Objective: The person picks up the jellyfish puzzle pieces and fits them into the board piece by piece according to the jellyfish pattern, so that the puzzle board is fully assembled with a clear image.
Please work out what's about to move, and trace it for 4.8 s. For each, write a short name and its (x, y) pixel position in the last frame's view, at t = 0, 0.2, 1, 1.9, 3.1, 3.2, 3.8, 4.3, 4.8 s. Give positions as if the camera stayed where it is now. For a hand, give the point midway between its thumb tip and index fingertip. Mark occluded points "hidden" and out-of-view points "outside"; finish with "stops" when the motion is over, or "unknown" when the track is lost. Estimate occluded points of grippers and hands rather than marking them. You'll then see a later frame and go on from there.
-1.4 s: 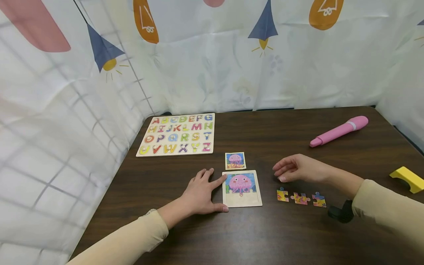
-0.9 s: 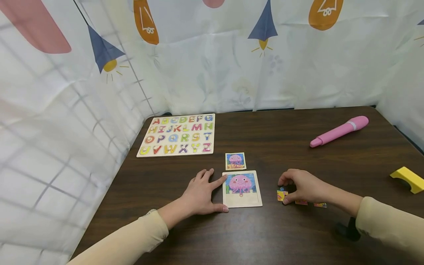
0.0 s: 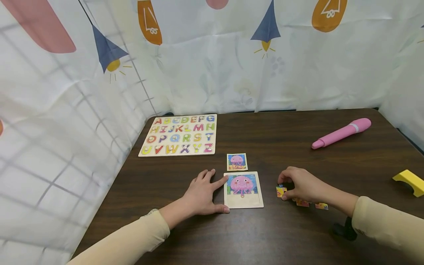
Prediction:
yellow and blue corner jigsaw piece: (282, 191) (280, 190) (263, 183) (235, 196) (232, 200) stops
right hand: (275, 195) (274, 193) (258, 183) (231, 200) (230, 203) (230, 204) (230, 204) (252, 187) (294, 190)

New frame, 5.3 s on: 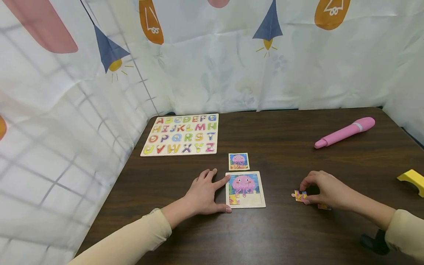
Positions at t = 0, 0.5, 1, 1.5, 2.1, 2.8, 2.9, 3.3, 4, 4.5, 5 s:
pink and orange edge jigsaw piece: (300, 197) (295, 191) (282, 189) (253, 196) (244, 200) stops
right hand: (297, 201) (291, 194) (279, 190) (251, 195) (242, 199) (242, 200) (242, 200) (244, 201) (243, 197) (240, 196) (240, 187)

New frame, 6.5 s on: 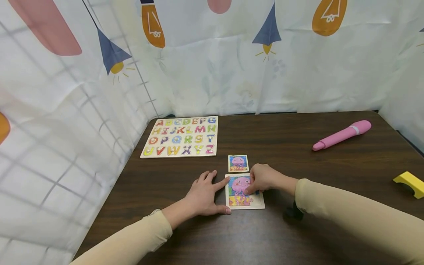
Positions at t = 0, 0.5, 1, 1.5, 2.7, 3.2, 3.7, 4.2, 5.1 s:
blue, purple and yellow corner jigsaw piece: hidden hidden hidden (321, 203) (319, 199) (317, 196) (314, 193) (299, 187) (257, 198)
right hand: (244, 192) (244, 189) (244, 187) (268, 181) (316, 202) (314, 201) (313, 195) (296, 188) (253, 198)

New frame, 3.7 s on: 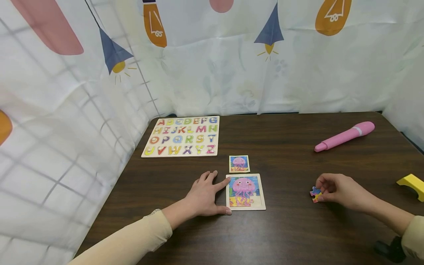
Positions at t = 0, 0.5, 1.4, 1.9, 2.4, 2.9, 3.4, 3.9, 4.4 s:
blue, purple and yellow corner jigsaw piece: (316, 194) (300, 189) (258, 200) stops
right hand: (314, 197) (298, 189) (254, 199) (252, 201) (252, 201) (251, 200) (250, 197) (245, 191) (247, 186)

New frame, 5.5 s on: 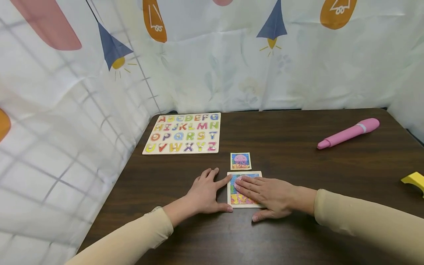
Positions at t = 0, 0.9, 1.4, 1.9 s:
right hand: (237, 205) (234, 213) (249, 204) unknown

